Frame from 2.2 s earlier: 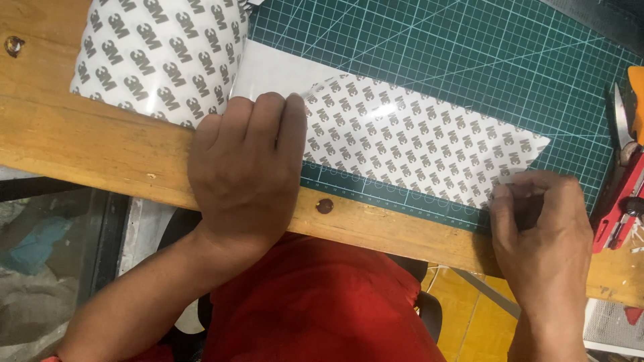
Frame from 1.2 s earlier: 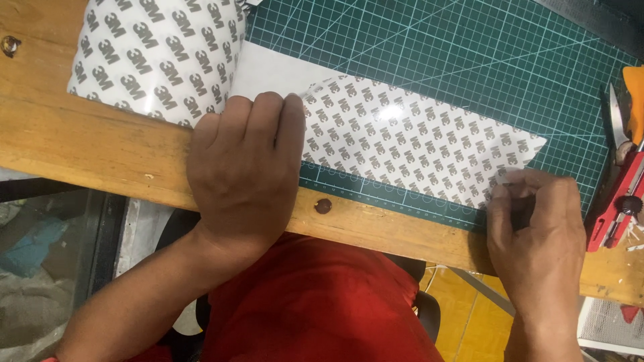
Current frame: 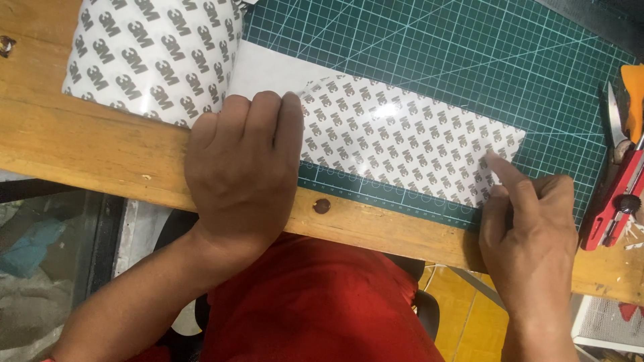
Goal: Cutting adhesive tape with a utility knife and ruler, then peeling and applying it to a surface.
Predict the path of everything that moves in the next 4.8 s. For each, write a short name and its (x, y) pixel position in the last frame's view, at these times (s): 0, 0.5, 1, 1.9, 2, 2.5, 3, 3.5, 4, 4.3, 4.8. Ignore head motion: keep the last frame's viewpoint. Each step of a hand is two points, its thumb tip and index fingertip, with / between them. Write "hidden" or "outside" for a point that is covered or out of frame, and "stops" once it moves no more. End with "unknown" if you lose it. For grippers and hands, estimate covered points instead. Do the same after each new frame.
left hand: (257, 107)/(285, 102) (259, 105)/(283, 105) (259, 103)/(284, 99) (259, 96)/(277, 80) (263, 98)/(283, 88) (299, 114)/(290, 82) (242, 129)/(228, 74) (379, 208)/(379, 129) (385, 197)/(384, 102) (368, 173)/(383, 105) (364, 173)/(382, 106)
right hand: (501, 191)/(492, 158) (501, 195)/(495, 159) (499, 193)/(495, 159) (503, 196)/(494, 163) (503, 196)/(494, 163) (490, 188)/(495, 161) (484, 188)/(495, 164) (490, 188)/(502, 165) (435, 188)/(448, 134) (446, 190)/(452, 136) (520, 201)/(527, 159)

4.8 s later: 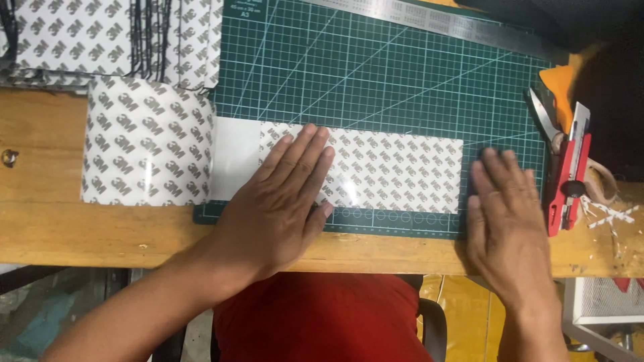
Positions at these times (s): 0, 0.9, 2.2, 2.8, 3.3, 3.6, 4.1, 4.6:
rectangular 3M-backed strip: (360, 169) (360, 169) (350, 167) (363, 167) (363, 167) (363, 167) (363, 167) (351, 184)
left hand: (331, 206)/(334, 148) (342, 217)/(335, 148) (340, 217)/(341, 150) (343, 219)/(333, 148) (348, 224)/(331, 145) (349, 211)/(320, 133) (202, 223)/outside (205, 202)/(44, 171)
right hand: (475, 203)/(473, 166) (455, 192)/(477, 168) (330, 240)/(341, 213) (471, 205)/(502, 176) (391, 207)/(401, 151) (391, 206)/(398, 152) (393, 204)/(406, 151) (391, 197)/(406, 139)

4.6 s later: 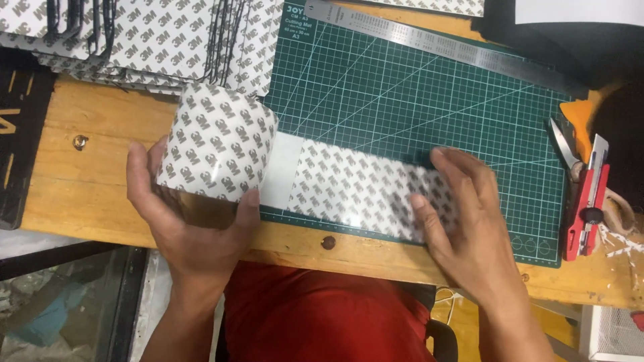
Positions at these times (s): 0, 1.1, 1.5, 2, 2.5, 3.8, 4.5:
wide 3M tape roll: (217, 147) (440, 74) (542, 103) (546, 183) (534, 187) stops
rectangular 3M-backed strip: (382, 191) (411, 264) (368, 229) (331, 164) stops
left hand: (252, 194)/(134, 152) (398, 123)/(366, 6) (385, 245)/(380, 215) (375, 193)/(374, 175) (372, 199)/(383, 170) (378, 207)/(389, 173) (382, 210)/(393, 175)
right hand: (418, 206)/(435, 154) (447, 119)/(458, 95) (548, 132)/(560, 126) (549, 229)/(545, 224) (511, 231)/(517, 238) (484, 232)/(501, 221) (522, 265)/(522, 269)

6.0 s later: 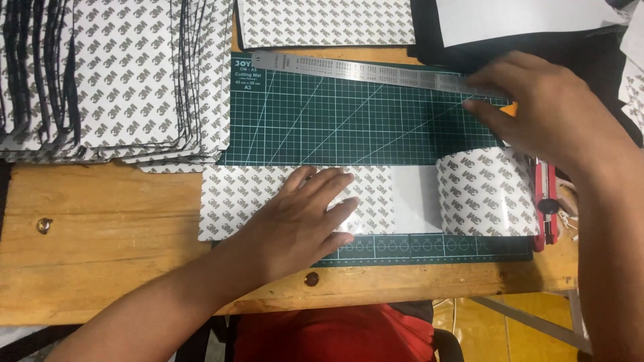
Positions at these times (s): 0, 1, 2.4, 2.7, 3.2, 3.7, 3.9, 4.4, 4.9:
steel ruler: (387, 75) (384, 74) (460, 122) (390, 191) (386, 218) (381, 231) (380, 232) (379, 231) (378, 225)
left hand: (347, 238)/(350, 207) (342, 241)/(350, 204) (343, 239)/(346, 206) (338, 213)/(329, 203) (377, 196)/(377, 170) (380, 209)/(378, 178) stops
right hand: (473, 107)/(472, 82) (442, 92)/(431, 72) (469, 279)/(486, 199) (403, 293)/(423, 239) (377, 282)/(400, 243) (422, 282)/(426, 268) (461, 269)/(475, 261) (451, 247)/(460, 238) (451, 247)/(460, 240)

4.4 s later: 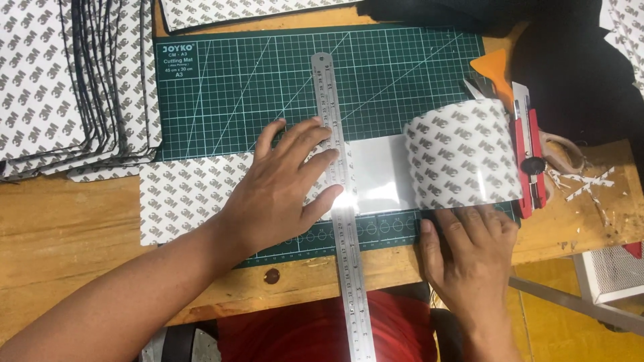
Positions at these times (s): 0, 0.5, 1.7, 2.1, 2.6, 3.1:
left hand: (339, 189)/(336, 155) (340, 189)/(335, 154) (344, 208)/(344, 163) (348, 213)/(344, 162) stops
right hand: (426, 222)/(436, 211) (426, 222)/(435, 213) (357, 328)/(368, 323) stops

